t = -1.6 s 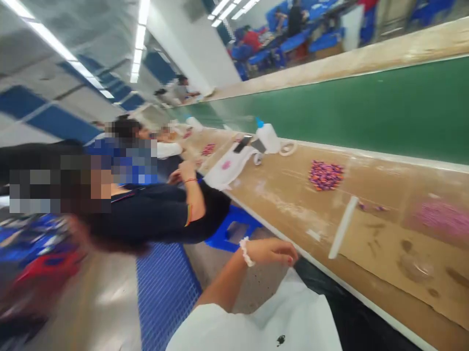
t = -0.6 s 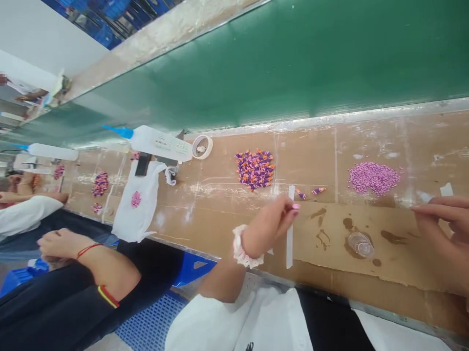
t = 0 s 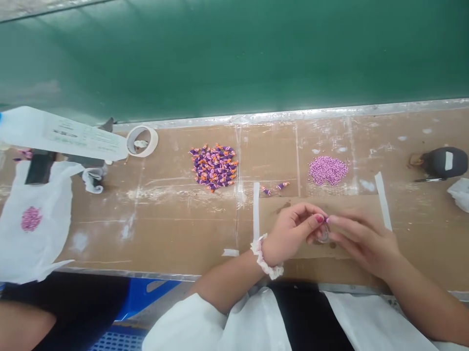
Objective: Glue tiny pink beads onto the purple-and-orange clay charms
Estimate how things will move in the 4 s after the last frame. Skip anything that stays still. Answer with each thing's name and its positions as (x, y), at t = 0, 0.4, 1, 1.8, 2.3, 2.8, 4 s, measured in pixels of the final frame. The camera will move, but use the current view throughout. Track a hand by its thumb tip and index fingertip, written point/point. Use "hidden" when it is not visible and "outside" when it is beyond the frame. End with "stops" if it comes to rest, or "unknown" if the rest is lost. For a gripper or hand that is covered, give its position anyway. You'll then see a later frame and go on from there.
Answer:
purple-and-orange clay charm: (323, 219) (326, 224) (326, 227) (296, 203) hidden hidden hidden
left hand: (326, 214)/(323, 220) (331, 227)/(328, 230) (330, 229)/(326, 233) (300, 205)/(289, 195) (323, 225)/(323, 227) (337, 238)/(329, 242) (332, 238)/(332, 247)
right hand: (338, 227)/(330, 222) (337, 234)/(331, 234) (338, 225)/(337, 226) (340, 186)/(338, 188) (347, 212)/(347, 215) (338, 234)/(334, 244) (336, 237)/(338, 245)

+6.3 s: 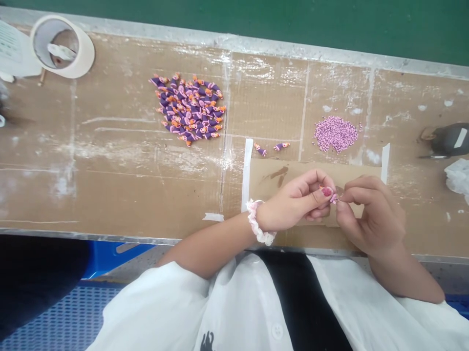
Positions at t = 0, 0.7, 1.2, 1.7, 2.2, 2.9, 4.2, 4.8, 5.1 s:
purple-and-orange clay charm: (332, 196) (332, 202) (297, 157) (272, 126) stops
thin glue applicator pin: (340, 199) (338, 202) (356, 158) hidden hidden hidden hidden (324, 199) (325, 200)
left hand: (344, 195)/(330, 196) (341, 201)/(327, 204) (295, 148)/(293, 144) (297, 158)/(296, 142) (320, 178)/(321, 176) (336, 199)/(331, 203) (335, 198)/(333, 203) (302, 154)/(297, 165) (301, 153)/(297, 166)
right hand: (339, 199)/(341, 207) (335, 205)/(335, 213) (357, 163)/(357, 164) (343, 156)/(339, 158) (346, 167)/(345, 169) (335, 195)/(340, 196) (339, 196)/(344, 200) (330, 203)/(335, 216) (330, 201)/(338, 216)

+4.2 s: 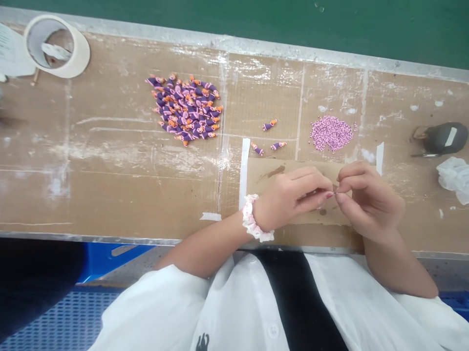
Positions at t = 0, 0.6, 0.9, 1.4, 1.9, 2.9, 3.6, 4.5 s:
purple-and-orange clay charm: hidden hidden hidden hidden hidden (301, 162) (321, 188) (324, 194)
thin glue applicator pin: hidden (320, 198) (321, 198) hidden hidden (335, 188) (330, 195) (328, 195)
left hand: (331, 196)/(329, 200) (297, 153)/(293, 164) (296, 151)/(293, 164) (208, 118)/(203, 123) (214, 135)/(217, 134) (305, 157)/(302, 155) (325, 179)/(319, 184) (329, 188)/(321, 191)
right hand: (335, 194)/(339, 198) (326, 201)/(332, 214) (327, 199)/(334, 214) (334, 185)/(339, 190) (341, 184)/(346, 189) (338, 182)/(344, 190) (336, 193)/(339, 205) (331, 195)/(333, 207)

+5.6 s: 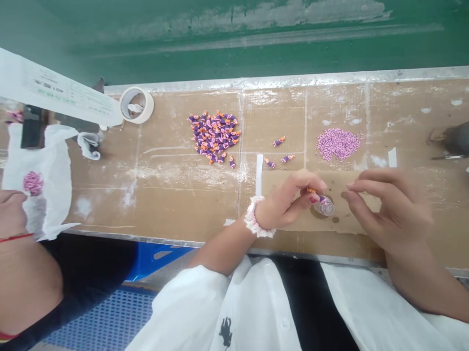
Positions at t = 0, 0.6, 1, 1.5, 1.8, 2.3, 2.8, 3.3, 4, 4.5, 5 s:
purple-and-orange clay charm: (232, 162) (232, 162) (232, 162) (232, 162) (232, 161) (325, 172) (331, 186) (338, 200) (329, 198) stops
left hand: (319, 198)/(320, 194) (296, 166)/(281, 134) (294, 138)/(298, 128) (240, 143)/(240, 147) (232, 164)/(228, 170) (334, 175)/(316, 180) (328, 182)/(320, 184) (348, 197)/(340, 200) (342, 202)/(334, 205) stops
right hand: (350, 189)/(350, 194) (349, 189)/(352, 193) (350, 190)/(354, 194) (358, 185)/(362, 188) (360, 177)/(363, 181) (344, 164)/(340, 167) (347, 162)/(343, 168) (348, 194)/(346, 198) (341, 199)/(344, 202) (341, 201)/(346, 204) (342, 202)/(344, 205)

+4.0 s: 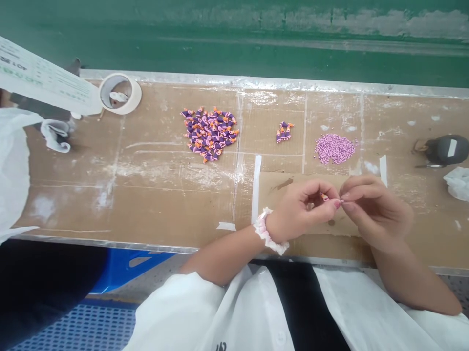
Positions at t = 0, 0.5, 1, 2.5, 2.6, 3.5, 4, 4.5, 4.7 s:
purple-and-orange clay charm: (332, 201) (334, 200) (335, 201) hidden hidden (311, 173) (337, 203) stops
thin glue applicator pin: hidden hidden hidden hidden hidden (328, 205) (349, 205) (346, 207) (345, 207)
left hand: (343, 206)/(335, 208) (343, 205)/(337, 209) (343, 204)/(335, 210) (337, 207)/(332, 215) (340, 207)/(334, 214) (327, 175)/(319, 176) (350, 199)/(338, 207) (352, 201)/(337, 208) (353, 202)/(336, 209)
right hand: (341, 203)/(345, 205) (341, 204)/(347, 208) (341, 206)/(346, 209) (342, 207)/(344, 212) (343, 207)/(347, 213) (335, 210)/(341, 220) (349, 207)/(354, 214) (347, 205)/(350, 214) (347, 206)/(349, 216)

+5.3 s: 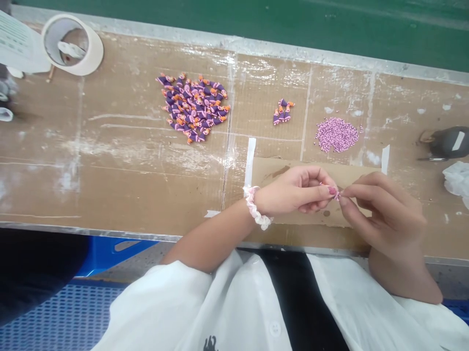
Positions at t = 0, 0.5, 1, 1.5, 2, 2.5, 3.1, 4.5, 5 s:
purple-and-orange clay charm: (335, 194) (283, 117) stops
left hand: (343, 190)/(331, 194) (293, 132)/(290, 113) (301, 145)/(299, 134) (308, 152)/(305, 141) (308, 152)/(307, 142) (309, 154)/(310, 145) (313, 159)/(316, 158) (346, 185)/(336, 187) (348, 188)/(335, 187)
right hand: (342, 197)/(342, 202) (353, 155)/(348, 154) (350, 155)/(346, 156) (352, 155)/(349, 155) (350, 156)/(348, 157) (351, 155)/(349, 157) (348, 154)/(347, 156) (337, 185)/(343, 186) (339, 185)/(342, 185)

